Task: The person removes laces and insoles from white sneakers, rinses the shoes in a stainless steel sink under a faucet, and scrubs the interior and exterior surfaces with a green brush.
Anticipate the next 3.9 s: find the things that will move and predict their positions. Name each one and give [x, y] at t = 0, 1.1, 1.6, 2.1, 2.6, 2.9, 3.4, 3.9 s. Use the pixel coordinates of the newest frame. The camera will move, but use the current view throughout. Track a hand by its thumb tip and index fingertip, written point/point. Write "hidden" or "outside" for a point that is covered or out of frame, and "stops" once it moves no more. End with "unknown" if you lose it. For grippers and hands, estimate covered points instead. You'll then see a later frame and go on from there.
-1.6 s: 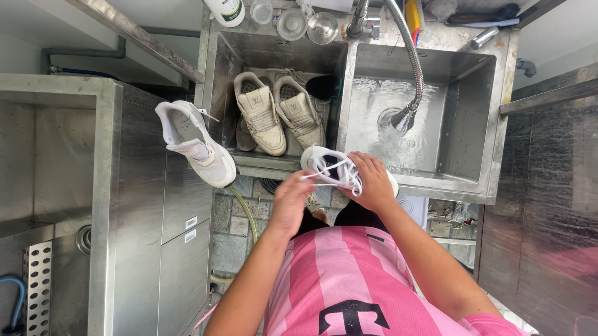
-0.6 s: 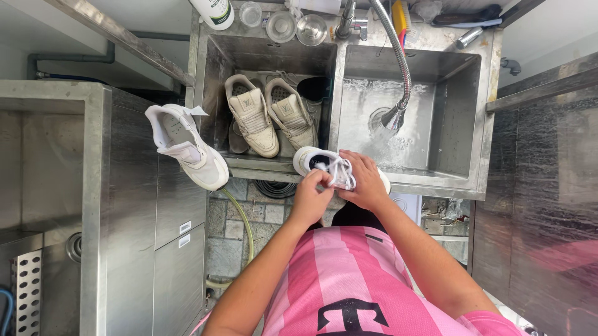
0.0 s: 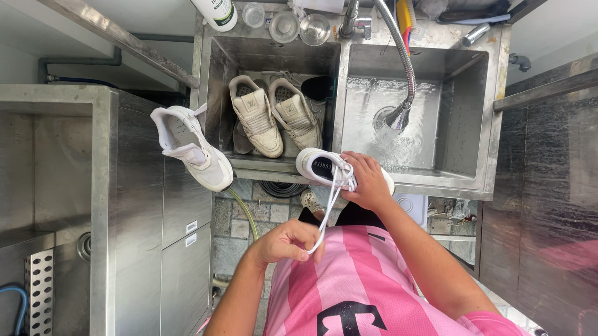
white sneaker with black insole: [342, 173] [339, 180] [346, 181] [347, 177] [340, 182] [342, 179] [330, 180] [334, 180]
white shoelace: [335, 191] [345, 182] [350, 182] [350, 182] [344, 188] [340, 182] [316, 182] [339, 178]
left hand: [315, 249]/[314, 252] [329, 176]/[322, 171] [333, 174]/[330, 174] [335, 172]/[331, 173] [333, 176]/[327, 176] [297, 170]/[296, 169] [313, 177]/[308, 164] [335, 185]/[330, 181]
right hand: [343, 191]/[343, 155] [383, 175]/[369, 161] [392, 17]/[383, 28] [433, 7]/outside [337, 172]/[329, 166] [344, 163]/[338, 161] [331, 187]/[332, 179] [347, 152]/[330, 157]

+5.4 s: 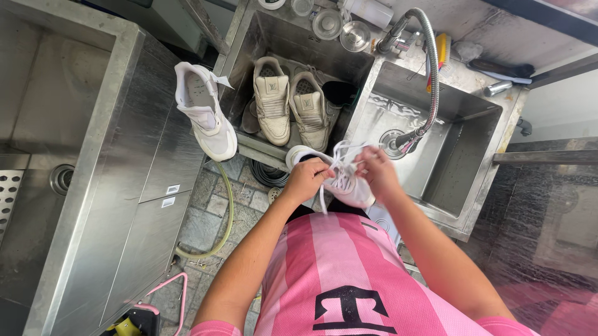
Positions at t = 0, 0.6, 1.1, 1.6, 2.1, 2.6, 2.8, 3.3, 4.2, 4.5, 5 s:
white sneaker with black insole: [334, 178] [330, 172] [328, 170] [329, 166] [324, 165] [324, 167] [325, 168] [322, 169] [325, 173] stops
white shoelace: [342, 170] [331, 163] [336, 162] [328, 160] [324, 157] [323, 160] [330, 163] [324, 160] [333, 159] [334, 168] [332, 169]
left hand: [330, 173]/[331, 173] [323, 173]/[322, 169] [317, 163]/[314, 160] [320, 195]/[318, 175] [318, 189]/[321, 178] [323, 187]/[318, 180] [322, 186]/[319, 180] [320, 185]/[316, 180] [336, 183]/[330, 181] [332, 176]/[325, 175] [331, 174]/[327, 178]
right hand: [366, 156]/[365, 150] [336, 167]/[336, 173] [349, 166]/[347, 168] [334, 180]/[329, 172] [327, 182]/[326, 175] [332, 172]/[334, 168] [333, 165]/[338, 162] [330, 173]/[326, 168] [341, 175]/[336, 158] [341, 171]/[339, 163] [337, 178]/[334, 169]

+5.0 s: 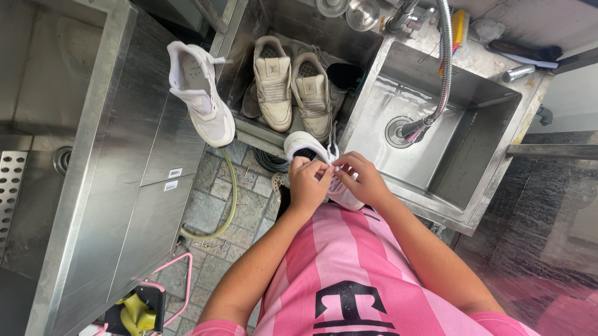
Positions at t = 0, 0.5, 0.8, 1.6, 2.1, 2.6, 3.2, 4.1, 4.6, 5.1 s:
white shoelace: [334, 163] [337, 169] [337, 170] [334, 186] [342, 190] [342, 192] [341, 192] [353, 188] [352, 170] [349, 161]
left hand: [332, 170]/[328, 174] [336, 183]/[325, 186] [332, 172]/[320, 163] [335, 172]/[323, 173] [353, 244]/[353, 246] [331, 166]/[327, 166] [322, 175]/[320, 172] [363, 162]/[361, 133] [341, 183]/[336, 171] [340, 175]/[336, 173]
right hand: [338, 173]/[336, 164] [343, 166]/[340, 160] [346, 171]/[340, 158] [328, 196]/[340, 159] [331, 193]/[339, 157] [330, 195]/[343, 154] [331, 196]/[328, 160] [327, 189]/[338, 158] [351, 168]/[342, 167] [359, 167]/[365, 142]

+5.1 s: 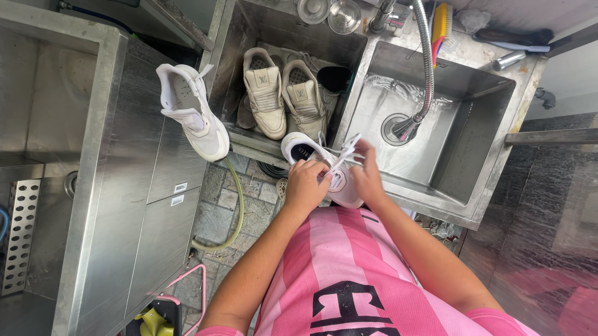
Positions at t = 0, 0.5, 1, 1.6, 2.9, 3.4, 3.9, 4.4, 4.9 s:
white sneaker with black insole: [327, 172] [319, 168] [314, 166] [323, 162] [325, 166] [326, 165] [325, 165] [324, 164] [321, 168]
white shoelace: [342, 161] [330, 169] [327, 170] [327, 180] [330, 159] [330, 158] [331, 159] [316, 165] [322, 174]
left hand: [332, 176]/[328, 174] [319, 197]/[322, 189] [329, 186]/[326, 191] [310, 228]/[311, 236] [329, 170]/[325, 161] [326, 174]/[318, 161] [327, 169]/[326, 165] [295, 177]/[291, 176] [312, 185]/[310, 171]
right hand: [352, 166]/[356, 140] [336, 179]/[346, 162] [325, 195]/[335, 163] [331, 188]/[342, 151] [342, 160]/[344, 156] [338, 166]/[340, 162] [335, 165]/[338, 162] [336, 167]/[340, 158] [333, 183]/[323, 176]

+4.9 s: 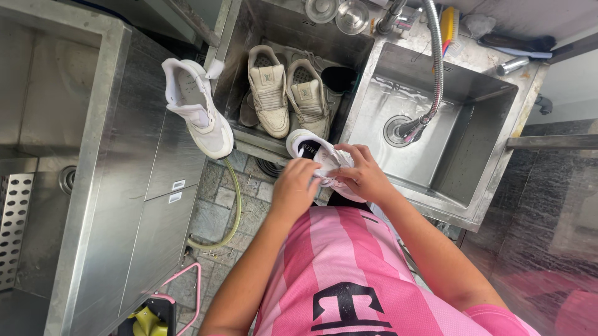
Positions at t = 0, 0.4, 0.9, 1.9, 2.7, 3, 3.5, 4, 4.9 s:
white sneaker with black insole: [327, 165] [327, 168] [329, 163] [328, 163] [330, 161] [334, 150] [337, 153] [341, 154] [338, 161]
white shoelace: [329, 171] [340, 174] [331, 162] [340, 157] [343, 171] [349, 159] [342, 163] [334, 165] [359, 161]
left hand: [318, 182]/[317, 168] [339, 190]/[328, 184] [330, 147]/[332, 154] [342, 159]/[341, 159] [320, 215]/[310, 213] [338, 173]/[332, 168] [317, 164]/[319, 167] [267, 148]/[282, 160] [347, 173]/[344, 166]
right hand: [339, 180]/[329, 173] [351, 159]/[349, 156] [333, 181]/[334, 171] [336, 174]/[336, 172] [343, 166]/[339, 168] [344, 166]/[342, 166] [345, 166]/[342, 162] [354, 165]/[348, 163] [365, 162]/[369, 157]

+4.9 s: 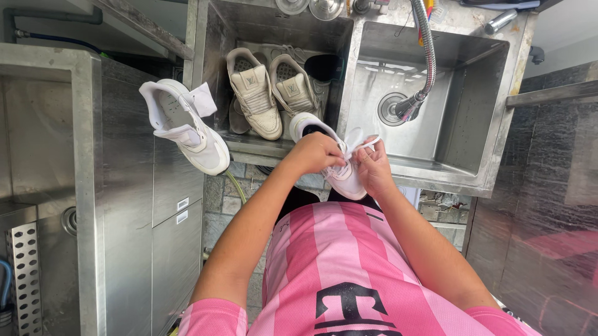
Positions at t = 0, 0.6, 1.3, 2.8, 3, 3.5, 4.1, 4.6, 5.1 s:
white sneaker with black insole: [332, 156] [326, 154] [328, 149] [325, 154] [325, 154] [319, 155] [323, 156] [320, 157] [318, 153]
white shoelace: [353, 152] [337, 141] [338, 155] [346, 137] [345, 138] [338, 150] [339, 154] [341, 150] [341, 142]
left hand: [343, 167]/[339, 161] [335, 153]/[331, 141] [323, 194]/[316, 192] [343, 156]/[341, 150] [337, 154]/[334, 148] [319, 179]/[318, 167] [325, 181]/[323, 171] [323, 188]/[316, 173] [330, 175]/[325, 171]
right hand: [360, 152]/[362, 146] [333, 172]/[330, 167] [338, 159]/[335, 156] [325, 168]/[328, 157] [331, 162]/[329, 157] [327, 163]/[326, 159] [339, 160]/[335, 159] [353, 139]/[348, 139] [340, 157]/[341, 132]

